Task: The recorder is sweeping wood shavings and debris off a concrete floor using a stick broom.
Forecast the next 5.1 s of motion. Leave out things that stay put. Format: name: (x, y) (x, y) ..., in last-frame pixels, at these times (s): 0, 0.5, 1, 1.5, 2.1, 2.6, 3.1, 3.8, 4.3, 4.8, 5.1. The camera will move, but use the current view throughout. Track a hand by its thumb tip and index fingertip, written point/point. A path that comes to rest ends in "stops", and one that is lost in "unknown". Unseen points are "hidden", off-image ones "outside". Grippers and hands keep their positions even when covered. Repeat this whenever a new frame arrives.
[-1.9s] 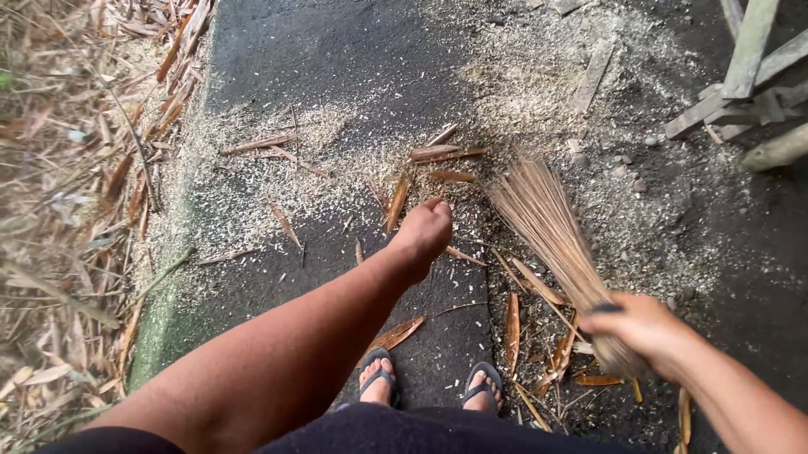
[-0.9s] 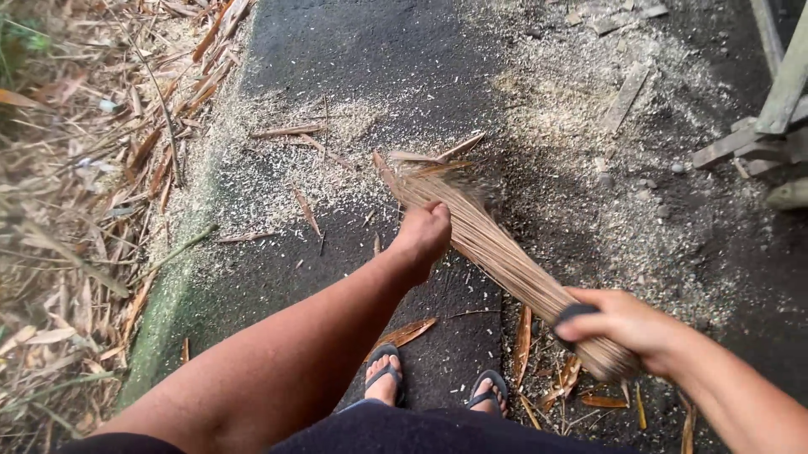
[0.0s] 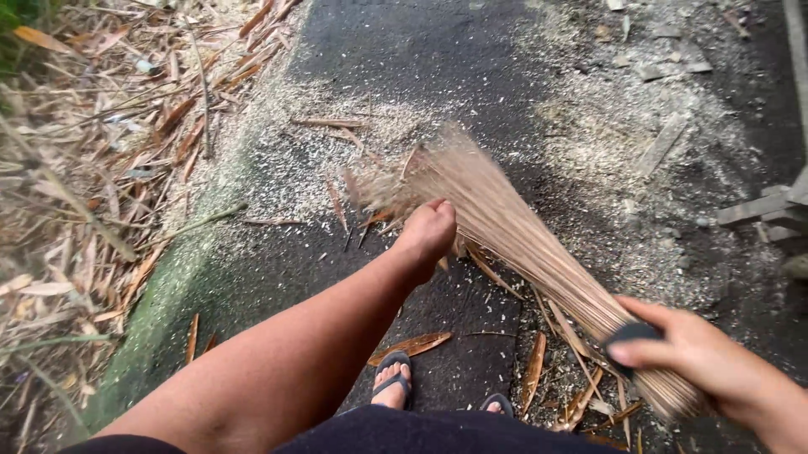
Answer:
stick broom: (549, 271) (499, 297) (558, 312) (584, 337) (554, 366) (524, 359) (609, 412) outside outside outside outside
left hand: (446, 208)/(444, 204) (464, 214)/(466, 209) (468, 222)/(475, 220) (509, 222)/(508, 215) (500, 237)/(500, 231) (477, 255)/(483, 246) (475, 279)/(480, 268) (519, 349)/(527, 337) (524, 365)/(526, 347) (518, 368)/(522, 354) (481, 370)/(483, 350)
right hand: (609, 348)/(621, 303) (501, 359)/(514, 333) (542, 367)/(551, 354) (608, 438)/(623, 390) (583, 432)/(576, 415) (537, 412)/(544, 395) outside outside outside outside outside

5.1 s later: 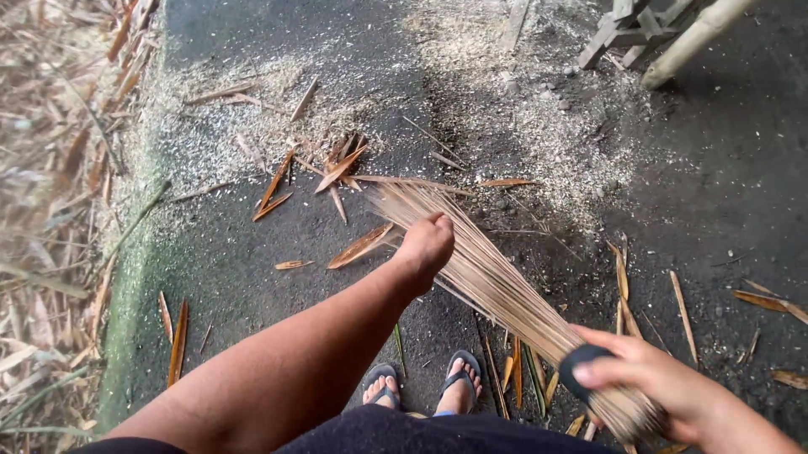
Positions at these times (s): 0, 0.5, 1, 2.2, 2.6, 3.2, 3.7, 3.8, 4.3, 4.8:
stick broom: (518, 309) (550, 330) (590, 285) (495, 266) (525, 262) (535, 258) (496, 200) (486, 206) (499, 193) (475, 219)
left hand: (442, 222)/(442, 220) (438, 226)/(437, 222) (433, 228)/(438, 226) (442, 232)/(443, 220) (430, 218)/(442, 220) (365, 234)/(368, 231) (344, 230)/(345, 230) (343, 229)/(343, 228) (372, 202)/(370, 203) (376, 195)/(372, 198)
right hand: (582, 370)/(577, 339) (561, 368)/(582, 356) (647, 367)/(652, 333) (536, 305)/(530, 295) (535, 311)/(535, 305) (600, 308)/(600, 295) (521, 221)/(524, 229) (530, 238)/(527, 235) (508, 211)/(514, 217) (509, 269)/(508, 249)

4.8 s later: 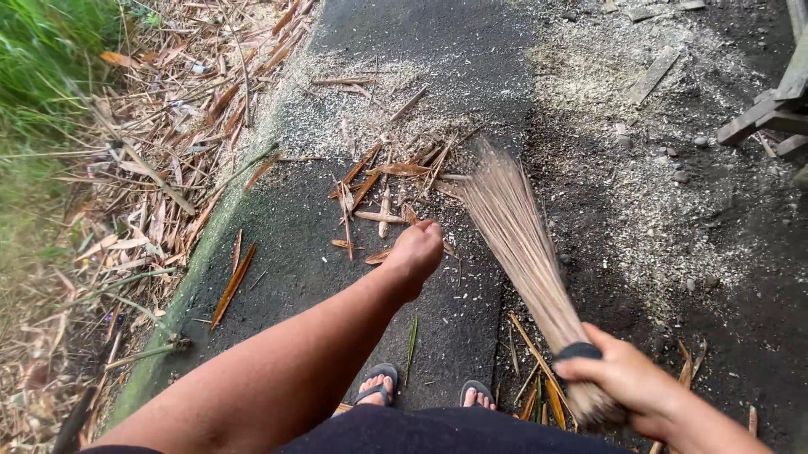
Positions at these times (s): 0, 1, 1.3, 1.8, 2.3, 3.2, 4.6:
stick broom: (540, 284) (401, 318) (457, 269) (304, 299) (427, 338) (483, 378) (456, 291)
left hand: (436, 229)/(434, 226) (372, 234)/(377, 228) (333, 230)/(343, 226) (309, 223)/(315, 217) (373, 263)/(372, 253) (444, 284)/(442, 272) (324, 243)/(329, 234)
right hand: (558, 362)/(569, 329) (419, 351)/(421, 340) (492, 313)/(496, 300) (323, 326)/(340, 320) (419, 392)/(441, 351) (502, 446)/(505, 400) (460, 331)/(468, 328)

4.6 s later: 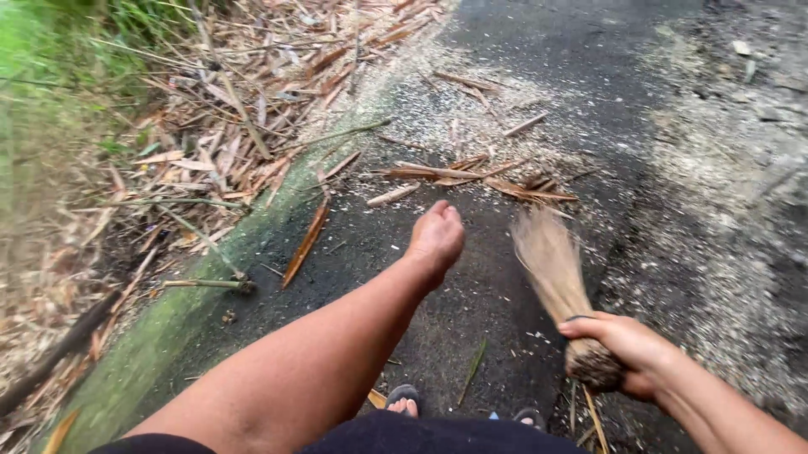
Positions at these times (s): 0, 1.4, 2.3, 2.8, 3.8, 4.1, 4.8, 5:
stick broom: (562, 293) (547, 234) (418, 189) (534, 217) (567, 214) (483, 203) (506, 196) (446, 204)
left hand: (450, 208)/(444, 203) (495, 193)/(488, 193) (440, 199)/(434, 205) (536, 221)/(529, 228) (558, 231)/(553, 234) (484, 212)/(486, 216) (500, 203)/(498, 213) (451, 206)/(452, 213)
right hand: (561, 330)/(560, 331) (568, 256)/(561, 268) (546, 174)/(568, 159) (624, 163)/(635, 171) (667, 150)/(680, 150) (641, 165)/(655, 168) (588, 124)/(605, 129) (591, 126)/(607, 131)

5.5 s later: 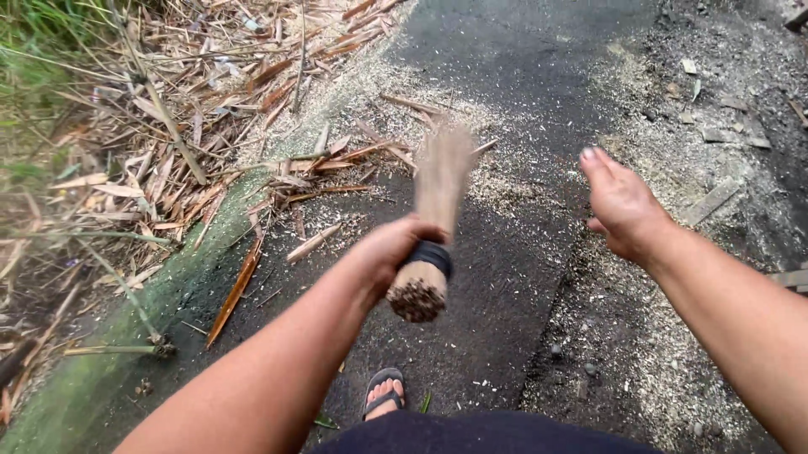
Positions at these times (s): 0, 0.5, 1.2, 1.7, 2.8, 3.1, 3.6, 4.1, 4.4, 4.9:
stick broom: (433, 221) (409, 271) (516, 251) (396, 210) (399, 181) (481, 215) (370, 213) (472, 232) (392, 218) (453, 205)
left hand: (441, 237)/(436, 231) (404, 277)/(404, 283) (505, 257)/(506, 256) (403, 222)/(402, 228) (420, 190)/(413, 199) (482, 230)/(481, 223) (372, 231)/(368, 239) (464, 244)/(460, 229) (393, 234)/(393, 241) (457, 215)/(451, 198)
right hand: (585, 153)/(594, 150) (587, 165)/(592, 163) (637, 164)/(637, 166) (616, 169)/(617, 170) (604, 158)/(611, 159) (586, 134)/(596, 133) (555, 123)/(565, 121) (530, 122)/(545, 112) (551, 125)/(564, 118) (593, 95)/(603, 92)

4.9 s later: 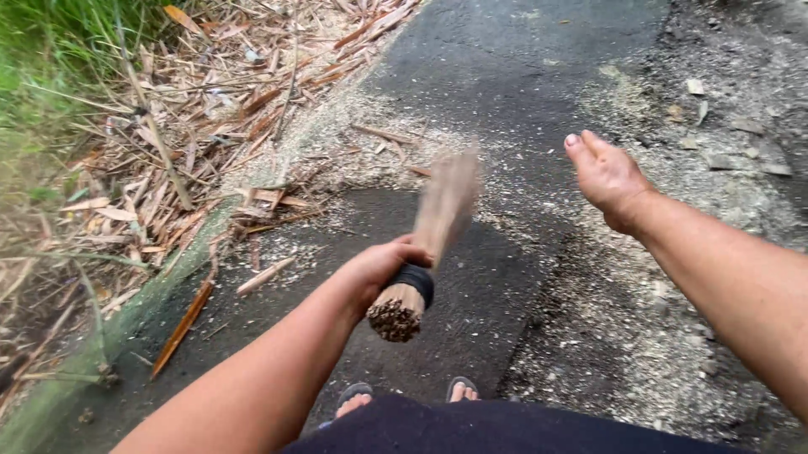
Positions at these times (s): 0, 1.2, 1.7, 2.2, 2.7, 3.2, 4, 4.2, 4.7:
stick broom: (427, 246) (513, 255) (365, 193) (485, 244) (357, 195) (436, 236) (482, 180) (500, 211) (385, 190)
left hand: (427, 257)/(427, 238) (505, 264)/(507, 265) (377, 211)/(377, 211) (479, 248)/(481, 249) (371, 208)/(370, 204) (438, 240)/(439, 243) (480, 191)/(481, 188) (501, 214)/(501, 222) (401, 198)/(397, 204)
right hand: (565, 142)/(583, 135) (583, 151)/(597, 147) (548, 135)/(564, 132) (538, 135)/(554, 131) (525, 122)/(539, 121) (507, 113)/(520, 112) (563, 105)/(573, 103) (590, 124)/(601, 123) (581, 134)/(592, 132)

